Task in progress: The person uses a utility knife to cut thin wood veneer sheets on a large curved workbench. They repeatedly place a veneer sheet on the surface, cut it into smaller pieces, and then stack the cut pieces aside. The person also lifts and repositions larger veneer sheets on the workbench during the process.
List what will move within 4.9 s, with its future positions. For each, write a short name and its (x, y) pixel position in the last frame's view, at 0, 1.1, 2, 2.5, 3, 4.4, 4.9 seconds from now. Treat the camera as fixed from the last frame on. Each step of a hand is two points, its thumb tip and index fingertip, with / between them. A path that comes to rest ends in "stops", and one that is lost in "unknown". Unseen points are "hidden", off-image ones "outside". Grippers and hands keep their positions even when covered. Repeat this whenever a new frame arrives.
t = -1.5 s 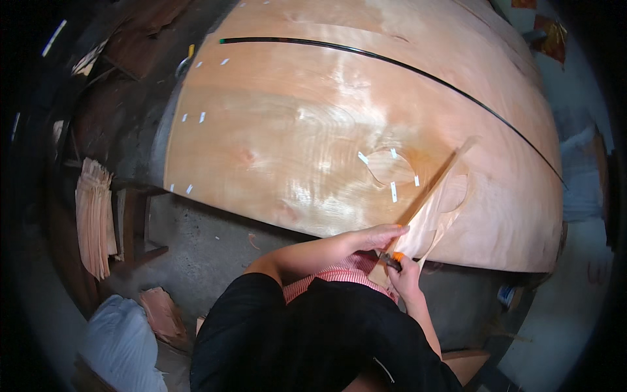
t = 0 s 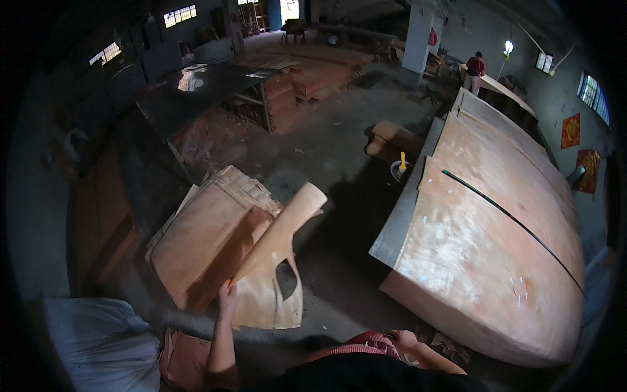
black utility knife: hidden (403, 223) (429, 227) (418, 166) (417, 273) (431, 253) (328, 366)
long black rod with green cap: (519, 223) (519, 223) (492, 249) (473, 248) (388, 243) (372, 282) (287, 338)
large veneer sheet with taped patch: (500, 255) (500, 255) (500, 255) (476, 248) (479, 285) (499, 288) (447, 374)
left hand: (234, 284)/(233, 280) (315, 178)/(317, 169) (443, 187)/(447, 186) (385, 190)/(382, 197) (385, 211)/(386, 215) (396, 189)/(394, 194) (374, 268)/(370, 270)
right hand: (387, 339)/(388, 335) (414, 231)/(419, 226) (423, 225)/(428, 226) (424, 170)/(430, 168) (427, 279)/(433, 278) (426, 238)/(419, 238) (334, 350)/(333, 346)

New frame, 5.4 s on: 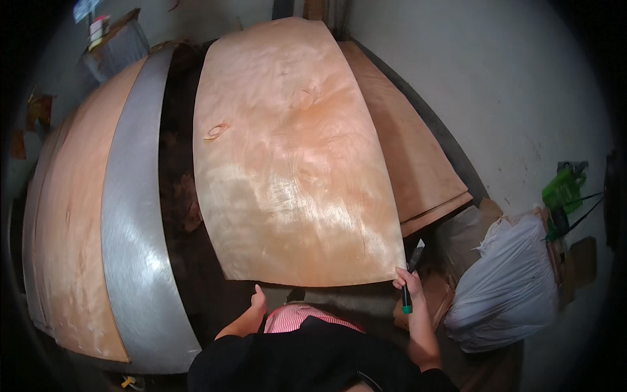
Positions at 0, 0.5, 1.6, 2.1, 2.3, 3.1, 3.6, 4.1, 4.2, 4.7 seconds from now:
black utility knife: (415, 256) (456, 226) (476, 187) (457, 181) (467, 183) (457, 192) (461, 187) (459, 191) stops
long black rod with green cap: (407, 300) (454, 263) (483, 208) (464, 201) (474, 202) (466, 210) stops
large veneer sheet with taped patch: (294, 157) (348, 146) (402, 127) (390, 130) (397, 146) (371, 167) (372, 171) (369, 172) (370, 171) (377, 158)
small eye-shaped veneer offcut: (217, 130) (277, 117) (359, 114) (357, 118) (357, 117) (337, 126) stops
left hand: (257, 282)/(265, 293) (265, 277)/(277, 275) (360, 239)/(363, 243) (364, 226)/(366, 228) (371, 223)/(370, 226) (343, 242)/(338, 243) (336, 247)/(331, 249) (334, 250)/(335, 251) (335, 249)/(336, 250) (340, 257)/(342, 259)
right hand: (398, 269)/(398, 267) (443, 239)/(446, 239) (473, 192)/(475, 194) (454, 184)/(455, 186) (462, 186)/(461, 184) (455, 199)/(459, 194) (460, 192)/(463, 190) (457, 197)/(460, 195) stops

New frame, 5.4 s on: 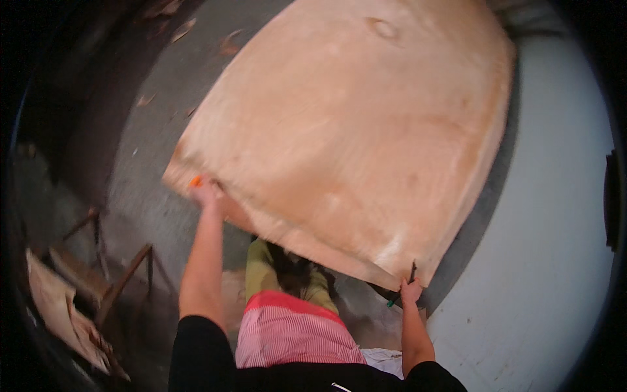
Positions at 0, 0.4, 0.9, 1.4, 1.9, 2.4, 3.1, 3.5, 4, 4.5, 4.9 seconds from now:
black utility knife: (412, 273) (415, 270) (415, 271) (412, 270) (400, 266) (391, 262) hidden hidden hidden hidden hidden
long black rod with green cap: (394, 301) (396, 298) (396, 298) (393, 297) (386, 291) (378, 289) (397, 304) (462, 265) (451, 191) (454, 178) (375, 148)
large veneer sheet with taped patch: (358, 122) (357, 124) (359, 123) (351, 140) (363, 149) (361, 161) (417, 152) (422, 146) (417, 141) (429, 114) (429, 114)
small eye-shaped veneer offcut: (384, 28) (385, 31) (388, 30) (394, 38) (401, 46) (407, 55) (434, 74) (416, 58) (407, 50) (404, 45) (404, 45)
left hand: (204, 175)/(204, 177) (232, 168)/(216, 173) (211, 169)/(217, 170) (213, 177)/(217, 180) (292, 206)/(294, 208) (290, 202)/(287, 213) (301, 221)/(287, 221) (350, 263)/(346, 247) (330, 241)/(326, 222) (302, 245)/(300, 226) (192, 246)/(186, 232)
right hand: (404, 278)/(413, 280) (406, 275)/(413, 276) (405, 277)/(410, 280) (403, 274)/(410, 277) (396, 270)/(403, 268) (388, 268)/(395, 267) (389, 317)/(390, 318) (399, 351)/(401, 354) (384, 293)/(376, 298) (357, 313)/(356, 312) (288, 324)/(292, 320)

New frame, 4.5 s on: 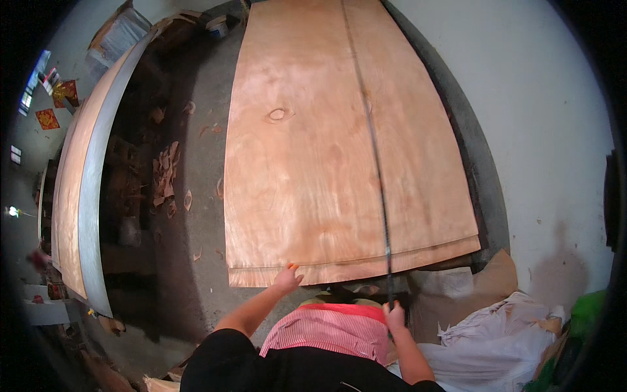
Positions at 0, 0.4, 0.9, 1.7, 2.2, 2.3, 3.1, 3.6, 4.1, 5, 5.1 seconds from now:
black utility knife: hidden hidden hidden hidden (209, 182) (234, 169) (280, 133) (213, 175) (205, 200) (114, 237) (109, 235)
long black rod with green cap: (375, 152) (306, 182) (259, 194) (135, 191) (123, 179) (120, 178) (96, 198) (117, 200) (139, 195) (114, 170) (115, 167)
small eye-shaped veneer offcut: (278, 115) (278, 115) (278, 115) (278, 115) (278, 115) (278, 115) (309, 136) (227, 174) stops
left hand: (302, 276)/(297, 266) (243, 312)/(238, 307) (228, 324)/(224, 316) (141, 285)/(158, 285) (141, 225)/(151, 229) (144, 215)/(153, 219) (127, 217)/(133, 228) (139, 226)/(145, 231) (140, 260)/(145, 261) (105, 257)/(107, 258) (104, 253)/(108, 254)
right hand: (387, 303)/(391, 304) (345, 342)/(350, 339) (330, 351)/(340, 345) (158, 279)/(162, 275) (206, 192)/(213, 186) (230, 175)/(239, 172) (283, 136)/(288, 130) (219, 177)/(215, 174) (206, 201)/(207, 201) (117, 238)/(115, 242) (109, 239)/(111, 241)

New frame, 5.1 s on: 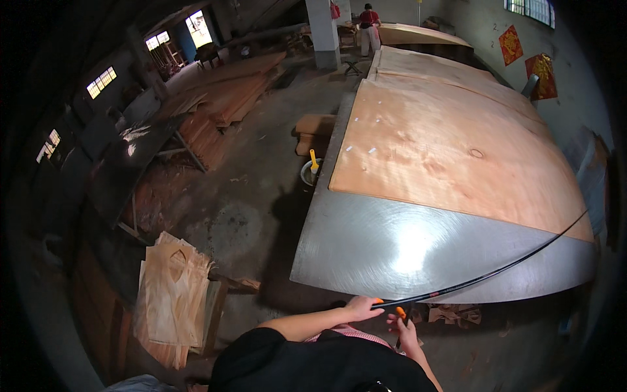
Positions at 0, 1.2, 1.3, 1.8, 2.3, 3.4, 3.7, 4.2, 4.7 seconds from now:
black utility knife: (405, 318) (434, 295) (433, 299) (434, 296) (433, 297) (413, 307) (434, 333) (462, 345) (517, 319)
long black rod with green cap: (490, 275) (476, 246) (479, 253) (475, 255) (484, 256) (447, 173) stops
large veneer sheet with knot hole: (458, 152) (421, 146) (431, 153) (429, 164) (426, 180) (432, 190) stops
left hand: (382, 311)/(380, 304) (337, 172)/(325, 168) (346, 173)/(336, 172) (333, 193)/(337, 193) (325, 276)/(314, 281) (364, 209)/(364, 200) (396, 305)/(398, 301) (439, 308)/(437, 305) (495, 311)/(492, 311)
right hand: (399, 320)/(397, 313) (434, 289)/(429, 283) (434, 294)/(430, 286) (431, 292)/(426, 286) (431, 294)/(425, 288) (408, 307)/(403, 303) (429, 333)/(427, 330) (458, 346)/(455, 345) (514, 327)/(520, 323)

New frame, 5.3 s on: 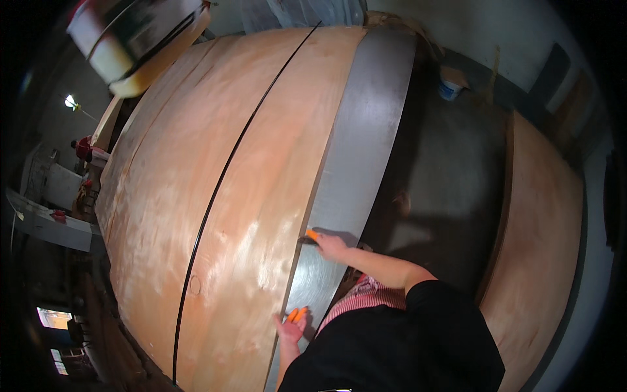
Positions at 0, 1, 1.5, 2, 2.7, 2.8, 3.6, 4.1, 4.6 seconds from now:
black utility knife: (311, 241) (366, 191) (394, 211) (315, 321) (265, 387) (263, 389) outside outside hidden
large veneer sheet with knot hole: (225, 206) (235, 230) (235, 224) stops
left hand: (273, 313)/(295, 308) (290, 343)/(293, 337) (353, 343)/(357, 341) (357, 376)/(361, 372) outside outside outside outside outside
right hand: (320, 247)/(312, 233) (355, 196)/(358, 199) (390, 218)/(388, 221) (319, 324)/(322, 325) (268, 389)/(271, 388) (267, 390)/(270, 390) outside outside (320, 385)/(320, 380)

